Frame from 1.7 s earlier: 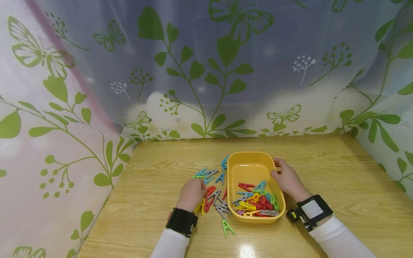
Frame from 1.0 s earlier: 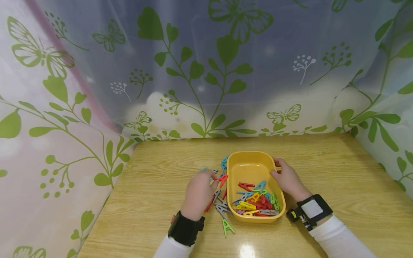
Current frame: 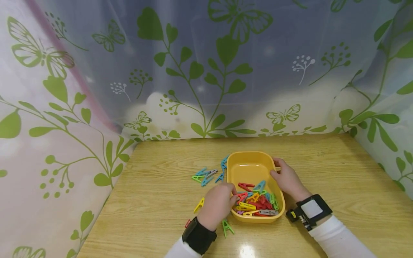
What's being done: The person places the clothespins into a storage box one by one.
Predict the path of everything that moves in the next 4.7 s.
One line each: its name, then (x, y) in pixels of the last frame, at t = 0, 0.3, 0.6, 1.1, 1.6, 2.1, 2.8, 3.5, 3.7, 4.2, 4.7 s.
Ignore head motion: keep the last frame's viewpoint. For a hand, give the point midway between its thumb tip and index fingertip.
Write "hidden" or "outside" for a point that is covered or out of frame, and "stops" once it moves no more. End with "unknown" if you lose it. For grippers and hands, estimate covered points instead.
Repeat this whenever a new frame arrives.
yellow clothespin: (200, 205) (200, 205) (200, 205) (200, 205) (200, 205) (200, 205) (202, 205) (202, 204) (202, 201) (219, 188) (238, 190)
left hand: (235, 194) (235, 196) (235, 197) (231, 189) (208, 178) (199, 196) (200, 204) (197, 204) (197, 200) (214, 188) (231, 189)

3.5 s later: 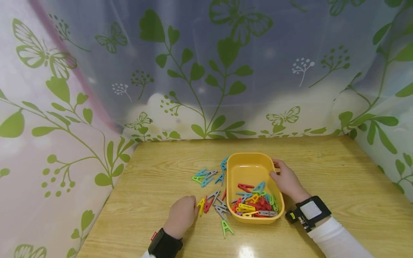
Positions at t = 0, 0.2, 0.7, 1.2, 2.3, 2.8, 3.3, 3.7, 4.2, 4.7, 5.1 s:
yellow clothespin: (201, 205) (201, 201) (219, 189) (238, 191) (242, 198) (238, 192) stops
gray clothespin: (214, 196) (214, 196) (214, 196) (214, 196) (214, 196) (214, 196) (214, 196) (214, 196) (215, 196) (215, 195) (214, 186)
left hand: (197, 205) (197, 201) (214, 189) (231, 190) (235, 195) (232, 187) (212, 187) (205, 194) (208, 194) (209, 195) (208, 186)

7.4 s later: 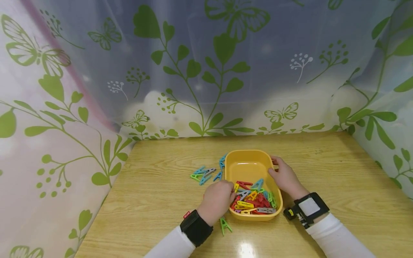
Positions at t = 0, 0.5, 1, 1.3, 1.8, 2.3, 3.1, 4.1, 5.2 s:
red clothespin: (206, 204) (206, 204) (206, 204) (206, 204) (207, 204) (207, 200) (208, 179) (240, 198) (243, 192)
left hand: (232, 192) (221, 181) (207, 187) (204, 191) (203, 194) (202, 193) (203, 181) (232, 198) (234, 193)

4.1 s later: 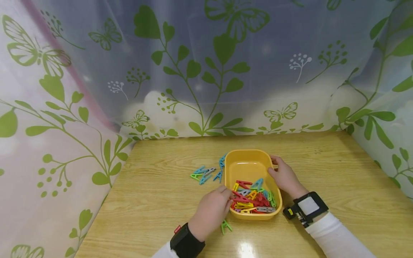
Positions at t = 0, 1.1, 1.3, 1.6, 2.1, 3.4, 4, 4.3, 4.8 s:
gray clothespin: hidden hidden hidden hidden hidden (218, 202) (214, 195) (211, 185) (229, 184)
left hand: (231, 197) (234, 193) (234, 193) (234, 194) (225, 185) (212, 197) (208, 193) (206, 185) (221, 184)

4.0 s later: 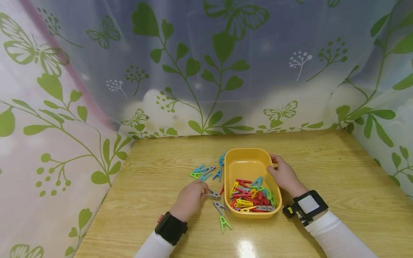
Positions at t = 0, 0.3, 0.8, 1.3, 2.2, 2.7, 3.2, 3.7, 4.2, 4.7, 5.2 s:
gray clothespin: (214, 194) (211, 184) (228, 183) (241, 185) (241, 187) (241, 186) stops
left hand: (207, 191) (206, 184) (221, 183) (232, 183) (232, 185) (232, 185) (229, 179) (217, 173) (217, 184) (221, 190) (218, 190)

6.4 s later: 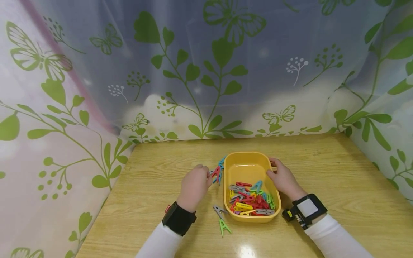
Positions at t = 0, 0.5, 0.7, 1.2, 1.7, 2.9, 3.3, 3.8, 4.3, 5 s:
red clothespin: (216, 173) (235, 184) (240, 189) (245, 198) stops
gray clothespin: (219, 211) (219, 211) (219, 211) (219, 211) (219, 211) (219, 211) (220, 213) (219, 213) (215, 194) (242, 191)
left hand: (209, 177) (226, 187) (230, 190) (234, 197) (235, 196) (220, 205) (222, 212) (220, 212) (216, 197) (238, 196)

